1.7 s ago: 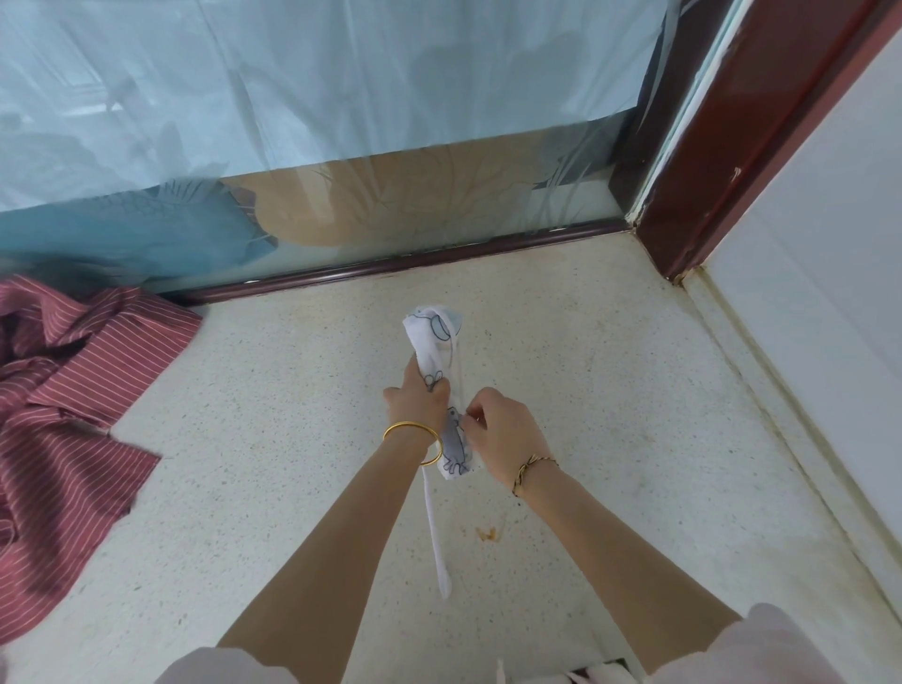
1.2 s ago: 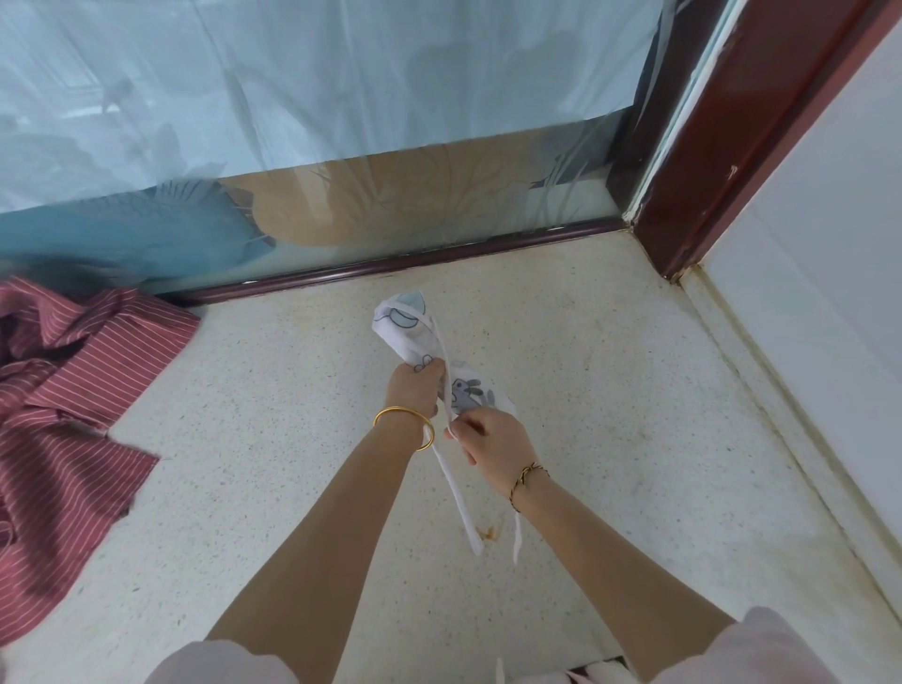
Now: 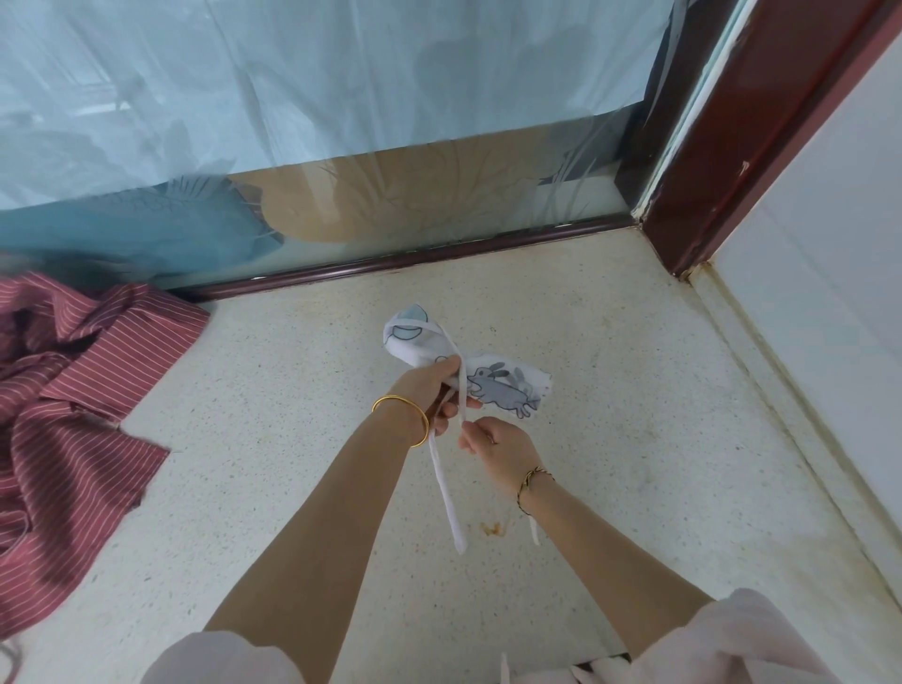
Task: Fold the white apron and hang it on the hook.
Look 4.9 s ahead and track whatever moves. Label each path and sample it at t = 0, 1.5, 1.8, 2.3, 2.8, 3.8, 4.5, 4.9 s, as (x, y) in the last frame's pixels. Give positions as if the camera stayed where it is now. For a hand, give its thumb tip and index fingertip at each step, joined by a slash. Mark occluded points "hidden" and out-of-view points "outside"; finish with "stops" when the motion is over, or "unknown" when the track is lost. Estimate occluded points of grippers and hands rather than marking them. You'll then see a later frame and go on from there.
white cartoon-print apron: (462, 369) (455, 454) (454, 456) (459, 447) (492, 457) (492, 477) (497, 481) (503, 492)
left hand: (459, 361)/(465, 389) (448, 460)/(464, 460) (444, 455)/(454, 445) (428, 444)/(445, 439) (457, 427)/(466, 428) (474, 409)/(489, 424) (492, 437)/(480, 441) (491, 425)/(492, 442)
right hand: (466, 421)/(464, 445) (481, 431)/(479, 441) (497, 445)/(485, 448) (479, 446)/(471, 450) (465, 413)/(473, 441) (483, 439)/(475, 450) (472, 404)/(484, 400) (469, 401)/(484, 409)

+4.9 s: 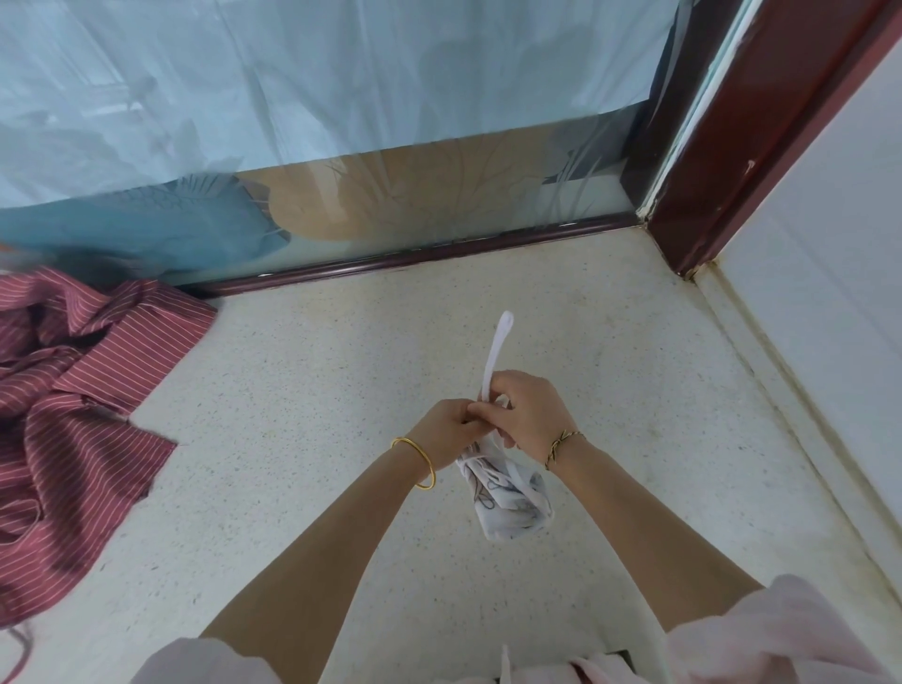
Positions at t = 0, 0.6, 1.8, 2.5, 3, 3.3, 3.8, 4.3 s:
white cartoon-print apron: (503, 487) (490, 472) (465, 451) (483, 430) (484, 463) (480, 472) (475, 448) (486, 471)
left hand: (492, 421)/(492, 438) (481, 407)/(481, 413) (478, 421)/(483, 417) (459, 387)/(473, 405) (490, 430)/(476, 441) (475, 417)/(477, 435) (473, 430)/(474, 424) (470, 423)/(484, 423)
right hand: (470, 397)/(485, 404) (487, 404)/(489, 404) (496, 410)/(496, 424) (516, 426)/(520, 443) (491, 409)/(479, 419) (483, 423)/(472, 411) (475, 442)/(487, 446) (487, 419)/(482, 423)

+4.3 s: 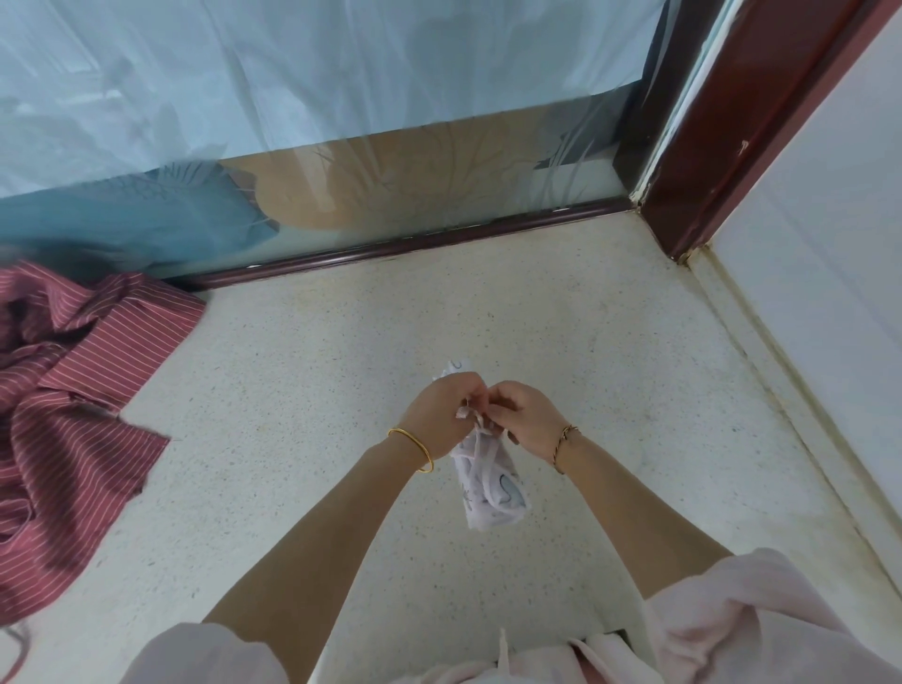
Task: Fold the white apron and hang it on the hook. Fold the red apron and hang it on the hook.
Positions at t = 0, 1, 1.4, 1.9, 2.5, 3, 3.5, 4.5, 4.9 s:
white cartoon-print apron: (483, 458) (485, 445) (488, 439) (606, 310) outside hidden hidden hidden hidden
left hand: (466, 412)/(481, 411) (435, 421)/(438, 425) (481, 470)/(455, 417) (608, 279)/(606, 308) unknown
right hand: (483, 407)/(478, 412) (512, 434)/(520, 438) (517, 425)/(507, 424) (585, 331)/(628, 279) unknown

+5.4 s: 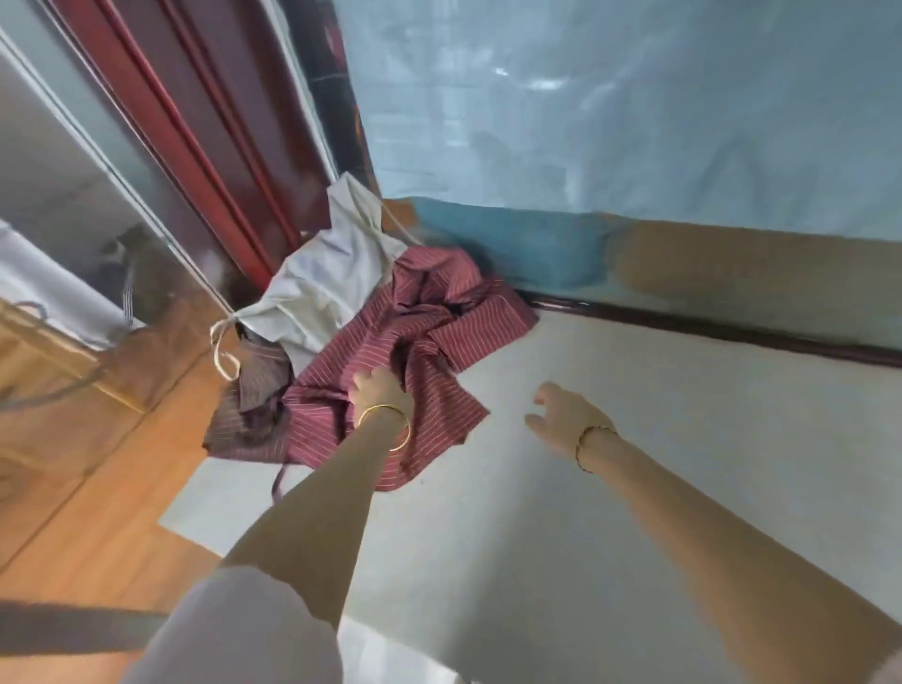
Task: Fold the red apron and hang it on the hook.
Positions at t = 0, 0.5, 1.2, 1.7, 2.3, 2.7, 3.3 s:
red striped apron: (409, 360) (394, 354) (385, 380) (477, 426) outside outside outside
left hand: (398, 397)/(377, 377) (371, 366)/(371, 363) (359, 234)/(368, 227) (481, 256)/(485, 284) outside (567, 675)/(600, 660) outside
right hand: (530, 411)/(539, 399) (452, 392)/(468, 397) (442, 296)/(444, 281) (636, 384)/(665, 371) outside outside outside

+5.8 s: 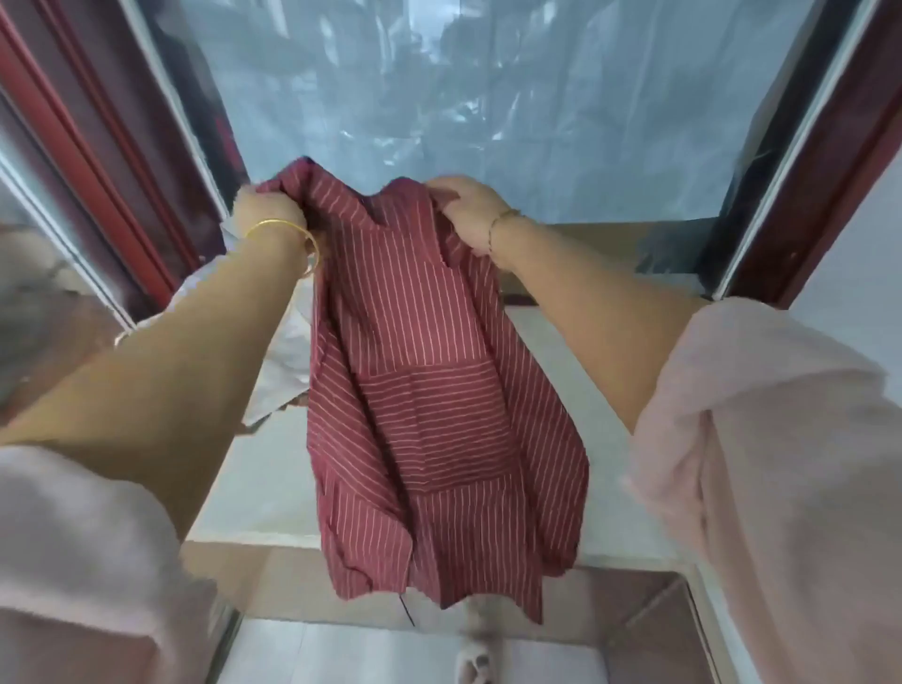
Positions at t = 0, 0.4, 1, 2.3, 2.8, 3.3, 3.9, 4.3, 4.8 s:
red striped apron: (430, 409) (402, 162) (549, 361) (559, 374) (569, 396) (579, 394) (585, 385) (580, 387) (556, 407)
right hand: (448, 196)/(421, 183) outside (663, 321)/(674, 318) (603, 411)/(597, 404) (641, 520)/(619, 511) (638, 462)/(633, 467) (671, 401)/(661, 389) (679, 408)/(670, 396) (674, 421)/(666, 413)

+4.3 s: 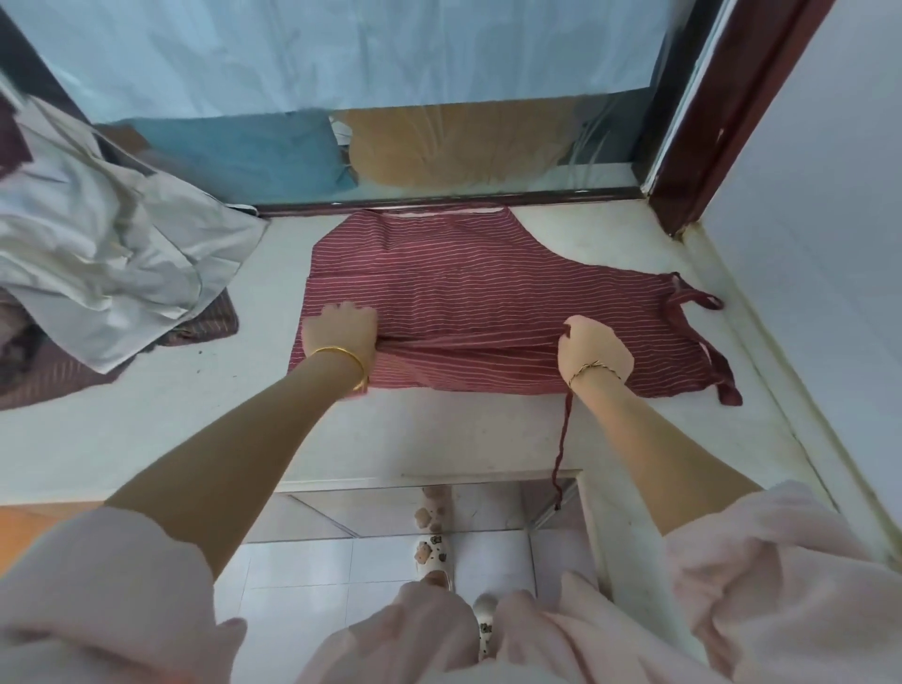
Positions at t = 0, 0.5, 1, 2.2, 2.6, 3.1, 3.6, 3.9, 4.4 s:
red striped apron: (472, 310) (448, 334) (419, 319) (430, 341) (431, 337) (425, 335) (430, 325) (448, 330) (446, 335)
left hand: (361, 340)/(365, 322) (297, 388)/(307, 371) (329, 257)/(331, 259) (354, 271)/(348, 268) (356, 290)/(346, 286) (336, 271)/(331, 272) (386, 251)/(394, 242) (466, 274)/(471, 249) (471, 296)/(479, 269)
right hand: (572, 328)/(567, 314) (567, 342)/(566, 332) (469, 232)/(470, 216) (449, 279)/(453, 269) (458, 273)/(467, 267) (460, 252)/(479, 256) (482, 248)/(502, 231) (515, 284)/(523, 286) (519, 173)/(520, 170)

